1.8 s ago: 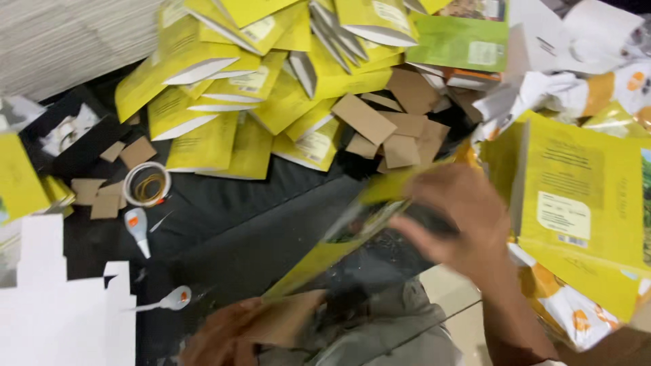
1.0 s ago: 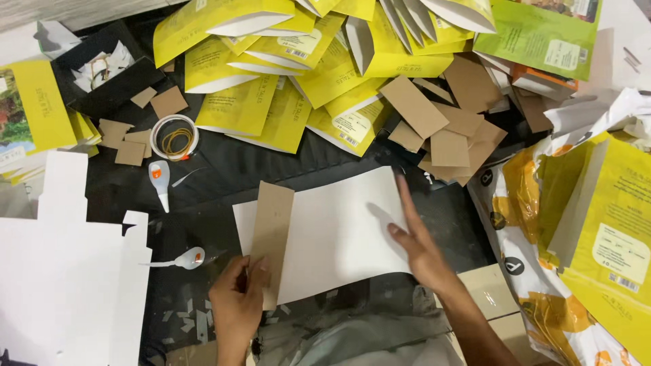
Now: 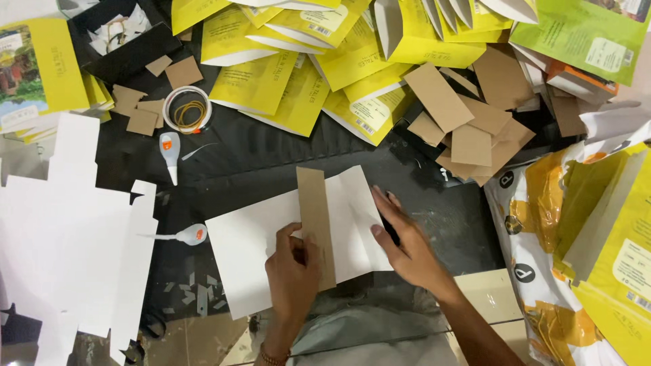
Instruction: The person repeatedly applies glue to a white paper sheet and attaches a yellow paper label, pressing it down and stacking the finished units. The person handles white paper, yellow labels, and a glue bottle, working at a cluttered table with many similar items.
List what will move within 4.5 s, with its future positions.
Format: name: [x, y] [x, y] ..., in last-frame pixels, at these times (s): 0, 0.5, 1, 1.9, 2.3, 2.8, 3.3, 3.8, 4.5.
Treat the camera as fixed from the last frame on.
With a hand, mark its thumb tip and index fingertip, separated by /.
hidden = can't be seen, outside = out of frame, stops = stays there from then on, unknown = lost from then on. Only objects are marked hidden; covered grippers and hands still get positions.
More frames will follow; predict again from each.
long brown cardboard strip: [316, 228] [333, 224] [326, 228] [322, 230] [318, 233] [320, 231] [321, 229] [326, 229] [327, 231]
left hand: [312, 238]/[303, 228] [331, 238]/[323, 228] [326, 243]/[320, 218] [366, 286]/[320, 225] [364, 293]/[319, 228] [358, 291]/[320, 227] [360, 288]/[322, 223] [356, 289]/[327, 224] [357, 298]/[331, 229]
right hand: [376, 227]/[375, 190] [358, 241]/[342, 205] [337, 241]/[328, 205] [340, 241]/[331, 203] [336, 241]/[326, 206] [337, 235]/[322, 203] [338, 232]/[324, 198] [341, 234]/[332, 201] [351, 272]/[335, 243]

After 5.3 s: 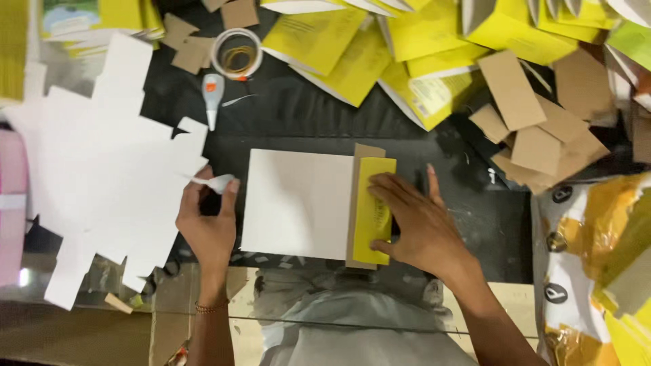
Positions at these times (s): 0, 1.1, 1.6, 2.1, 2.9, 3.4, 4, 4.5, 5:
small glue bottle with long nozzle: [221, 184] [285, 225] [290, 220] [292, 219] [292, 219] [293, 221] [292, 219] [292, 208] [292, 191]
left hand: [233, 182]/[208, 173] [304, 218]/[306, 222] [309, 211]/[311, 219] [311, 211]/[313, 222] [311, 211]/[312, 222] [312, 212]/[313, 221] [312, 210]/[314, 220] [311, 198]/[313, 208] [312, 180]/[312, 190]
right hand: [370, 243]/[372, 189] [371, 243]/[374, 200] [371, 242]/[376, 205] [371, 242]/[376, 206] [371, 243]/[376, 206] [371, 243]/[376, 206] [369, 237]/[378, 230] stops

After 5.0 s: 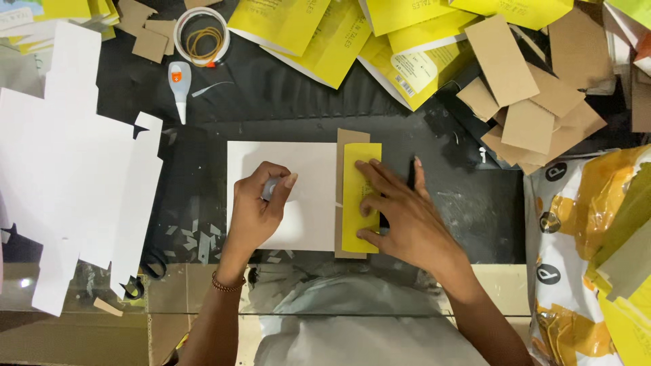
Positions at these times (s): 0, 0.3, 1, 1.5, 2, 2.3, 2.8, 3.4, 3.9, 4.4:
yellow printed paper sleeve with white inside: [303, 197] [304, 197] [304, 197] [304, 198] [306, 200] [303, 200] [303, 214] [316, 238] [311, 242] [302, 265]
small glue bottle with long nozzle: [272, 188] [271, 176] [270, 157] [272, 141] [241, 125] [186, 125] [196, 136] stops
left hand: [291, 176]/[292, 187] [289, 163]/[292, 173] [284, 140]/[290, 149] [283, 123]/[288, 133] [225, 114]/[241, 108] [191, 123]/[180, 114] [204, 137]/[183, 123] [240, 235]/[216, 215] [232, 241]/[238, 232] [262, 329]/[268, 337]
right hand: [357, 231]/[367, 219] [358, 230]/[360, 198] [360, 233]/[360, 190] [360, 232]/[359, 188] [359, 234]/[359, 188] [358, 235]/[359, 190] [364, 251]/[360, 211] [375, 271]/[368, 232] [375, 272]/[369, 232] [364, 288]/[351, 246]

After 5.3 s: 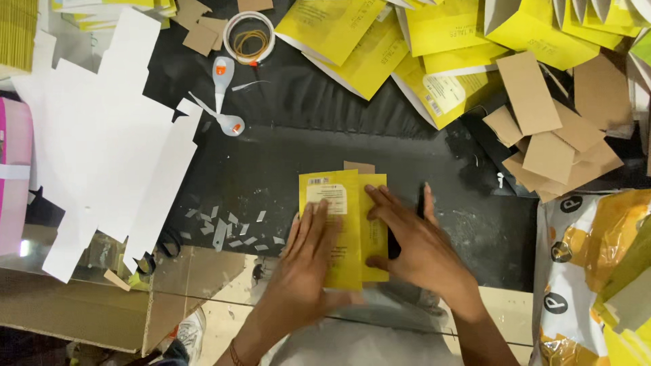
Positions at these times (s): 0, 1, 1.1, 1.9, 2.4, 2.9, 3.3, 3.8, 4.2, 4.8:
left hand: [362, 296]/[338, 218] [353, 221]/[348, 187] [352, 221]/[347, 188] [354, 222]/[348, 188] [357, 242]/[353, 208] [359, 266]/[353, 229] [358, 266]/[351, 229] [356, 219]/[348, 182] [358, 191]/[346, 154] [356, 172]/[342, 136]
right hand: [370, 267]/[371, 224] [374, 235]/[367, 215] stops

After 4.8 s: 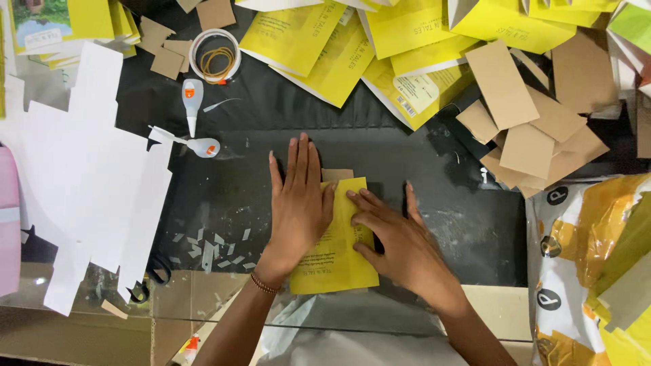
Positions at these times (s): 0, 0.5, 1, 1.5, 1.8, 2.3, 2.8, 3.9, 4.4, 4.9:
yellow printed paper sleeve with white inside: [330, 236] [330, 238] [333, 236] [345, 236] [348, 245] [353, 233] [388, 203] outside stops
long brown cardboard strip: [338, 175] [338, 175] [338, 176] [357, 162] [358, 162] [384, 170] hidden [302, 189] [290, 174] [289, 246]
left hand: [332, 181]/[314, 146] [291, 200]/[265, 168] [289, 246]/[271, 218] [297, 230]/[291, 195] [295, 231]/[293, 197] [268, 227]/[289, 193] [301, 223]/[332, 220] [326, 240]/[315, 233] [277, 186]/[279, 171] unknown
right hand: [356, 245]/[353, 225] [355, 247]/[353, 229] [371, 242]/[378, 202] [388, 251]/[394, 212] [394, 261]/[404, 219] [397, 234]/[381, 212] [422, 243]/[418, 231] [625, 325]/outside outside outside

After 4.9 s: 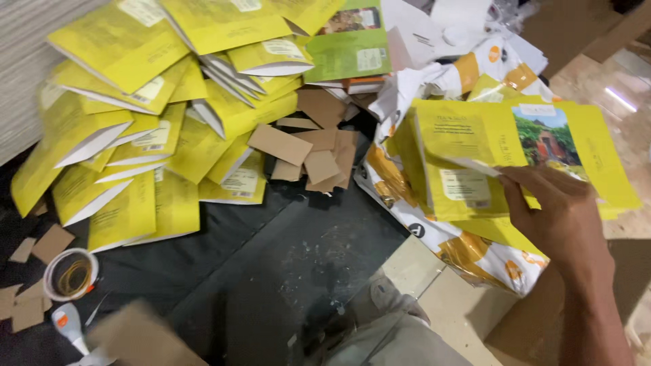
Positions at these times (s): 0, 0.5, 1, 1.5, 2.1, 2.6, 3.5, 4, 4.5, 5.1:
long brown cardboard strip: outside outside [130, 361] [197, 336] outside [264, 289] [265, 284] [262, 288] [271, 292] [266, 287]
yellow printed paper sleeve with white inside: [529, 153] outside [194, 352] [240, 303] [242, 320] [233, 299] [213, 309] stops
right hand: [509, 178]/[502, 175] outside [280, 301]/[269, 270] [320, 245]/[299, 222] [276, 259]/[259, 230] [305, 238]/[294, 216] [289, 307]/[258, 264] [283, 301]/[263, 261] stops

